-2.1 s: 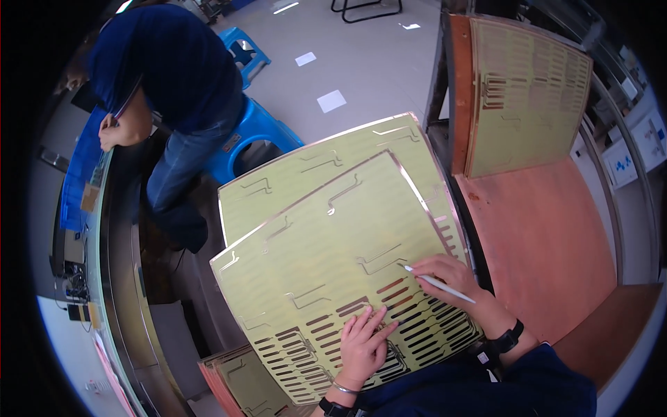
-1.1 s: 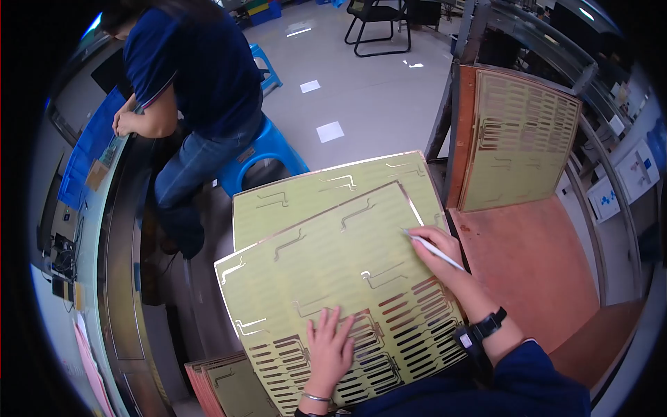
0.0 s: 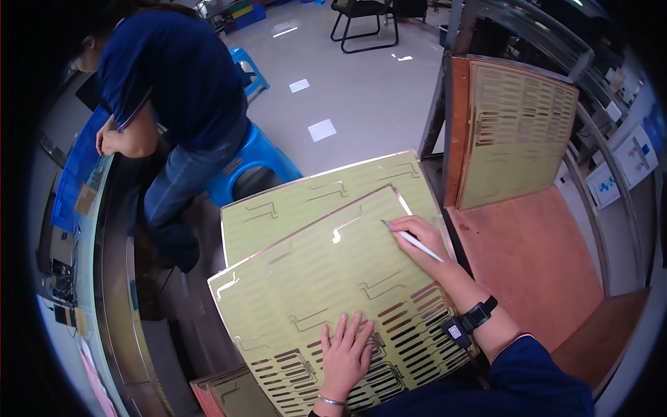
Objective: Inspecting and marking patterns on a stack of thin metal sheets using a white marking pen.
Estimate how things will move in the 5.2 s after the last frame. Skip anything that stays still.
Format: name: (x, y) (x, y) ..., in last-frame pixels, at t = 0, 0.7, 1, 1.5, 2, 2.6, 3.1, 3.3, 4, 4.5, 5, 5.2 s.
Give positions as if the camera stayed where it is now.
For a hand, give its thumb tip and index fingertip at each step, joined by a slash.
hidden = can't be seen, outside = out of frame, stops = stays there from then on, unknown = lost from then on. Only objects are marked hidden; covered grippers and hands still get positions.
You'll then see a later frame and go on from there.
white marking pen: (414, 242) (451, 271) (406, 279) (345, 250) (347, 248) (358, 257) (358, 256) (358, 256) (391, 271) (479, 271) (477, 278) (482, 271)
green sheet with copper patterns: hidden (336, 316) (343, 311) (342, 314) (342, 313) (340, 314) (340, 314) (340, 314) (339, 314) (322, 318) stops
right hand: (398, 234)/(397, 228) (430, 264)/(428, 255) (378, 277)/(374, 271) (329, 249)/(322, 245) (332, 246)/(323, 244) (340, 257)/(334, 256) (339, 258)/(333, 256) (341, 257)/(333, 255) (366, 268)/(358, 262) (465, 258)/(461, 251) (462, 257)/(456, 250) (468, 250)/(462, 242)

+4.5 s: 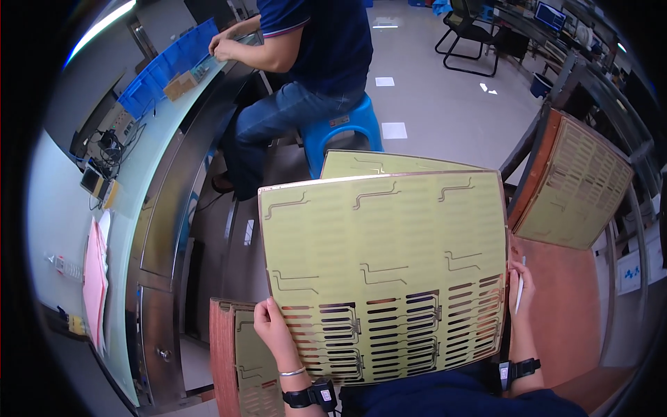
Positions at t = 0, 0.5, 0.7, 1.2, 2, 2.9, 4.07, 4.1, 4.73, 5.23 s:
white marking pen: (520, 286) (520, 288) (524, 284) (525, 281) (525, 289) (523, 294) (541, 299) (539, 301) (516, 280) (423, 246)
green sheet with copper patterns: (388, 277) (389, 273) (394, 270) (406, 280) (410, 275) (409, 279) (406, 267) (406, 269) (403, 278) (403, 278)
left hand: (268, 299)/(278, 309) (264, 297)/(273, 304) (273, 291)/(281, 297) (300, 290)/(309, 297) (300, 295)/(315, 300) (303, 294)/(314, 296) (281, 290)/(289, 295) (282, 291)/(289, 296) (295, 296)/(307, 303) (298, 296)/(309, 303)
right hand: (513, 271)/(511, 264) (515, 266)/(511, 260) (521, 262)/(517, 254) (523, 266)/(520, 260) (525, 274)/(527, 263) (524, 278)/(526, 267) (539, 277)/(532, 277) (537, 278)/(530, 277) (509, 260)/(508, 248) (410, 240)/(411, 231)

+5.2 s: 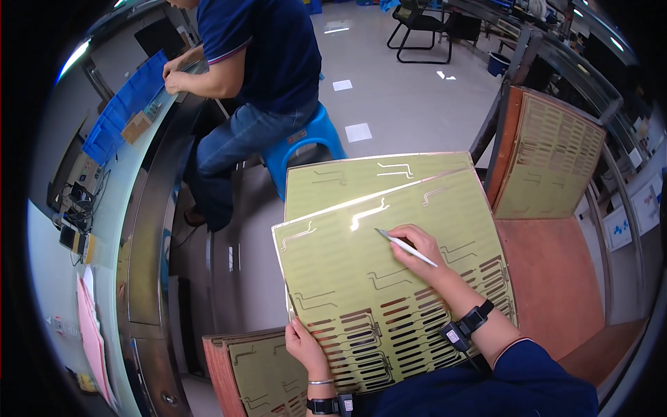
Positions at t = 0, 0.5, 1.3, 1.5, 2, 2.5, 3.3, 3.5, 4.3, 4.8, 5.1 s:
white marking pen: (407, 248) (407, 249) (407, 248) (408, 247) (411, 260) (520, 266) (543, 242) (553, 237) (565, 223) (568, 221) (580, 164)
green sheet with copper patterns: (394, 281) (394, 281) (393, 281) (395, 282) (392, 282) (399, 274) (400, 268) (415, 268) (415, 266) (412, 258) (443, 298)
left hand: (294, 320)/(306, 324) (294, 320)/(306, 322) (293, 321)/(305, 322) (294, 321)/(306, 322) (292, 320)/(305, 322) (285, 323)/(299, 327) (278, 328)/(281, 331) (292, 330)/(293, 333) (282, 303)/(288, 304) (270, 317)/(271, 316) (289, 350)/(281, 348)
right hand: (394, 244)/(393, 235) (393, 244)/(394, 236) (394, 244)/(393, 236) (394, 244)/(394, 235) (398, 256)/(393, 246) (514, 248)/(510, 242) (527, 223)/(520, 222) (536, 217)/(529, 220) (547, 202)/(539, 206) (554, 196)/(547, 194) (575, 197)/(567, 185)

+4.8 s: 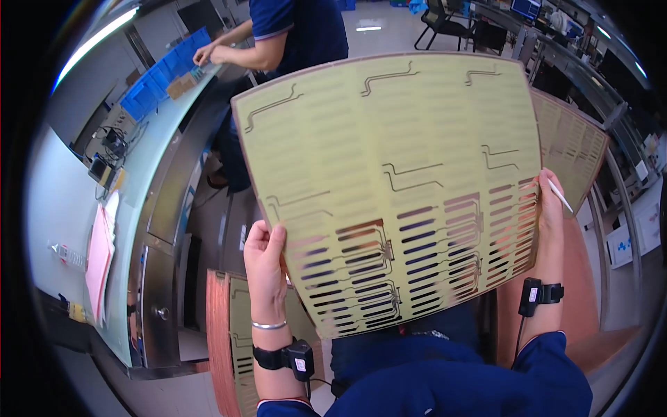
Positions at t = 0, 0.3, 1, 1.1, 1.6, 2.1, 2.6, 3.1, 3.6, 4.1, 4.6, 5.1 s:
white marking pen: (559, 195) (570, 144) hidden hidden hidden (550, 247) (522, 253) (625, 303) (607, 286) (517, 163) (522, 165) (505, 219)
green sheet with copper patterns: (404, 193) (435, 227) (463, 203) (465, 200) (432, 186) (429, 156) (482, 130) (580, 212) (562, 247) (555, 150) (553, 150) (548, 150)
green sheet with copper patterns: (369, 138) (369, 138) (369, 138) (369, 138) (369, 138) (369, 138) (369, 138) (369, 138) (369, 138) (407, 201) (407, 198) (390, 214)
left hand: (278, 225)/(279, 226) (288, 240)/(281, 234) (328, 241)/(340, 226) (315, 237)/(345, 228) (314, 251)/(315, 230) (310, 253)/(309, 231) (320, 219)/(338, 201) (370, 226)/(378, 219) (340, 249)/(346, 243) (322, 265)/(325, 258) (315, 262)/(317, 258) (280, 267)/(276, 264)
right hand: (544, 170)/(538, 169) (566, 174)/(559, 165) (548, 233)/(536, 219) (546, 229)/(533, 215) (546, 208)/(530, 193) (551, 217)/(539, 197) (513, 225)/(507, 204) (624, 268)/(621, 255) (601, 263)/(598, 261) (513, 150)/(537, 149) (514, 159)/(534, 151) (501, 203)/(498, 196)

